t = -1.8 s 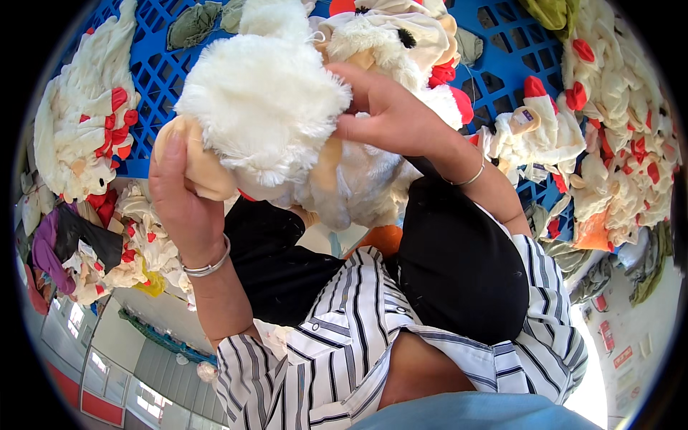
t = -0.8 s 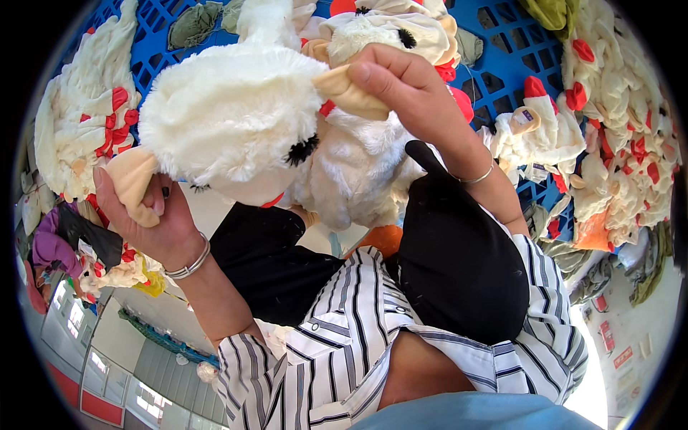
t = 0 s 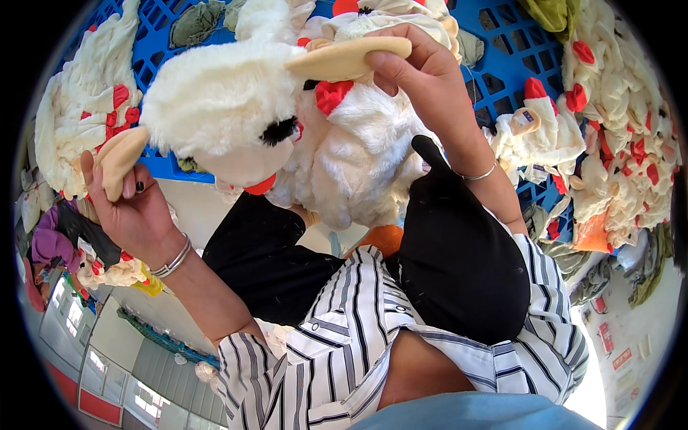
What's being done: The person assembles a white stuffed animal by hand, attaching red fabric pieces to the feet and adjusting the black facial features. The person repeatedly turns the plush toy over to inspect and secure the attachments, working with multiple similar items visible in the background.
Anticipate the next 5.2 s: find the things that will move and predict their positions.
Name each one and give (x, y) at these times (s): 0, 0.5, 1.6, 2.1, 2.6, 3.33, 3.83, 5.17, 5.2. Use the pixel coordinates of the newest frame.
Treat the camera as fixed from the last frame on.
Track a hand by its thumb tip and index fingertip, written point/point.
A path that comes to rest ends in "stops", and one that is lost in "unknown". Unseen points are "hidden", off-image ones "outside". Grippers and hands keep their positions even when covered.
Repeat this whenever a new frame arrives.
white plush lamb skin: (228, 107) (268, 87) (281, 95) (282, 94) (268, 88) (283, 110) (270, 121) (317, 100) (318, 100)
left hand: (94, 176)/(92, 151) (122, 150)/(122, 121) (172, 149)/(193, 120) (165, 152)/(168, 114) (107, 156)/(109, 124) (234, 124)/(238, 108) (218, 117)/(222, 99) (325, 146)/(314, 111) (324, 146)/(314, 111)
right hand: (375, 55)/(366, 49) (427, 25)/outside (410, 39)/(389, 19) (410, 41)/(389, 18) (409, 41)/(389, 24) (352, 85)/(346, 62) (347, 123)/(340, 117) (363, 126)/(355, 89) (365, 134)/(354, 93)

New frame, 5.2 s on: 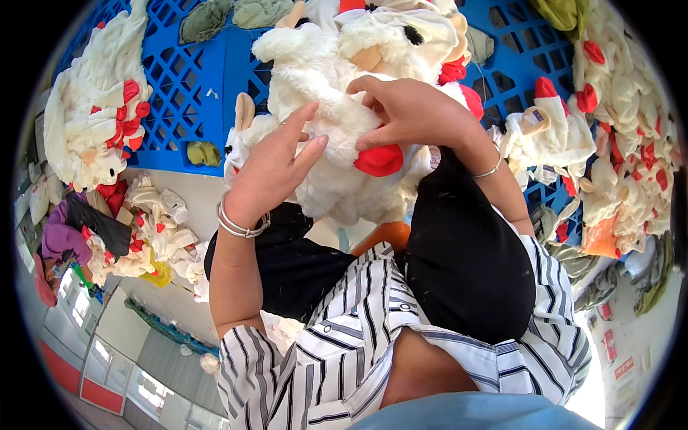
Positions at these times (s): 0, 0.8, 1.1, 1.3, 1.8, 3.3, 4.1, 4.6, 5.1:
white plush lamb skin: (320, 97) (319, 112) (318, 118) (314, 117) (309, 125) (313, 109) (312, 91) (303, 125) hidden
left hand: (326, 143)/(316, 108) (311, 117)/(300, 87) (284, 103)/(277, 82) (267, 101)/(271, 86) (255, 103)/(265, 97) (316, 133)/(309, 110) (124, 140)/(129, 118) (203, 205)/(210, 187) (178, 142)/(196, 109)
right hand: (368, 131)/(357, 89) (356, 66)/(345, 67) (341, 111)/(337, 79) (323, 123)/(330, 100) (324, 113)/(319, 97) (343, 107)/(347, 98) (493, 60)/(488, 43) (348, 124)/(324, 83) (581, 22)/outside

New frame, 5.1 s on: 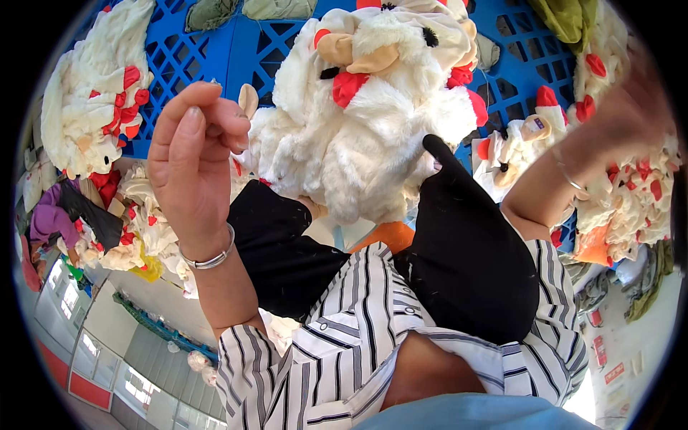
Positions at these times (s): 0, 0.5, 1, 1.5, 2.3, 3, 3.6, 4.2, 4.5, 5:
white plush lamb skin: (376, 118) (365, 124) (361, 124) (363, 89) (343, 138) (363, 129) (343, 120) (348, 135) (349, 145) (348, 145)
left hand: (191, 117)/(216, 83) (283, 121)/(280, 74) (298, 117)/(307, 99) (367, 174)/(358, 112) (282, 116)/(292, 80) (260, 128)/(263, 94) (168, 118)/(168, 114) (319, 140)/(322, 119) (311, 119)/(322, 113) (307, 121)/(320, 120)
right hand: (596, 42)/(585, 15) (360, 100)/(350, 83) (393, 70)/(379, 75) (381, 72)/(367, 32) (351, 195)/(354, 184) (446, 68)/(431, 73) (470, 63)/(465, 72) (458, 37)/(429, 16) (341, 126)/(340, 98) (377, 106)/(381, 78)

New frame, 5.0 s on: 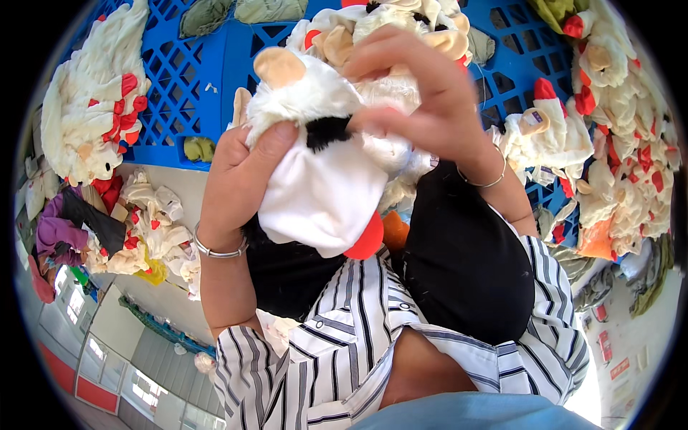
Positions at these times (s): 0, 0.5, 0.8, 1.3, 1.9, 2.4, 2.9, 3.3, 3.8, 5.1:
white plush lamb skin: (317, 150) (305, 149) (311, 142) (292, 120) (288, 116) (296, 149) hidden hidden hidden hidden
white plush lamb skin: (244, 141) (244, 141) (244, 141) (244, 141) (244, 141) (244, 141) (244, 141) (266, 147) (177, 76) (355, 109)
left hand: (288, 127)/(304, 125) (270, 111)/(294, 108) (273, 117)/(285, 99) (275, 94)/(293, 81) (263, 126)/(264, 94) (246, 129)/(239, 105) (194, 112)/(210, 92) (246, 142)/(222, 128) (119, 138)/(111, 130) (350, 216)/(323, 114)
right hand: (353, 107)/(355, 79) (330, 128)/(332, 116) (338, 121)/(358, 101) (305, 141)/(338, 132) (372, 113)/(364, 104) (338, 204)/(313, 179) (496, 9)/outside (357, 147)/(356, 135) (354, 125)/(349, 106) (420, 49)/(398, 26)

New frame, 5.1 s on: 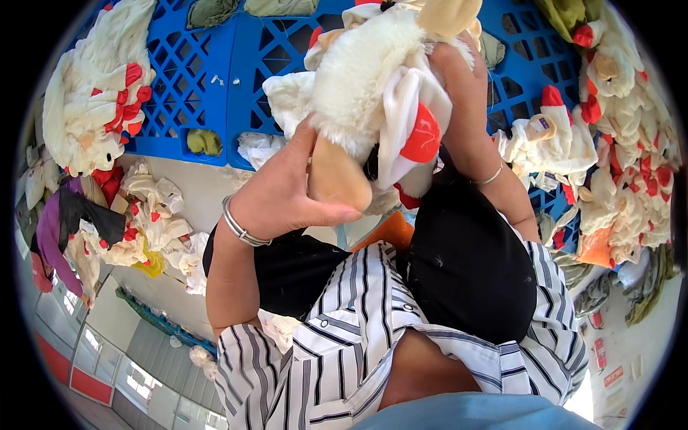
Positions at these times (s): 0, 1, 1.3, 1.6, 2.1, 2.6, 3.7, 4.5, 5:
white plush lamb skin: (371, 107) (384, 134) (374, 112) (361, 122) (335, 111) (329, 104) hidden hidden hidden
white plush lamb skin: (426, 57) (426, 57) (426, 57) (426, 57) (426, 57) (426, 57) (426, 57) (374, 104) (378, 99)
left hand: (362, 216)/(337, 111) (248, 134)/(252, 107) (201, 149)/(213, 139) (297, 127)/(298, 96) (271, 101)/(275, 82) (284, 102)/(284, 83) (249, 111)/(259, 97) (295, 128)/(302, 115) (329, 144)/(307, 88)
right hand: (439, 52)/(418, 27) (496, 35)/(462, 46) (551, 37)/(534, 25) (434, 41)/(409, 28) (419, 52)/(408, 55) (416, 77)/(397, 77) (445, 82)/(448, 53) (396, 96)/(410, 99) (373, 102)/(380, 102)

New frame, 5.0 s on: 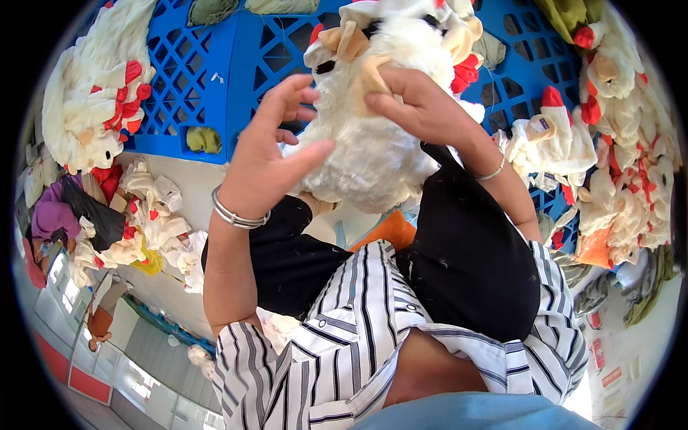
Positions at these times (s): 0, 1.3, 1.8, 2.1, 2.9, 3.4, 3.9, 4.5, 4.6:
white plush lamb skin: (382, 97) (392, 133) (414, 98) (385, 96) (327, 131) (318, 129) (331, 140) (302, 131) (300, 129)
left hand: (331, 141)/(309, 85) (355, 111)/(353, 86) (328, 126)/(336, 103) (247, 101)/(260, 83) (318, 133)/(311, 84) (295, 111)/(303, 88) (323, 135)/(332, 107) (299, 98)/(311, 79) (294, 99)/(303, 78)
right hand: (375, 100)/(382, 100) (390, 44)/(358, 53) (518, 9)/(491, 1) (493, 13)/outside (393, 116)/(349, 132) (344, 129)/(331, 76) (394, 63)/(403, 64) (332, 123)/(357, 120) (379, 70)/(396, 91)

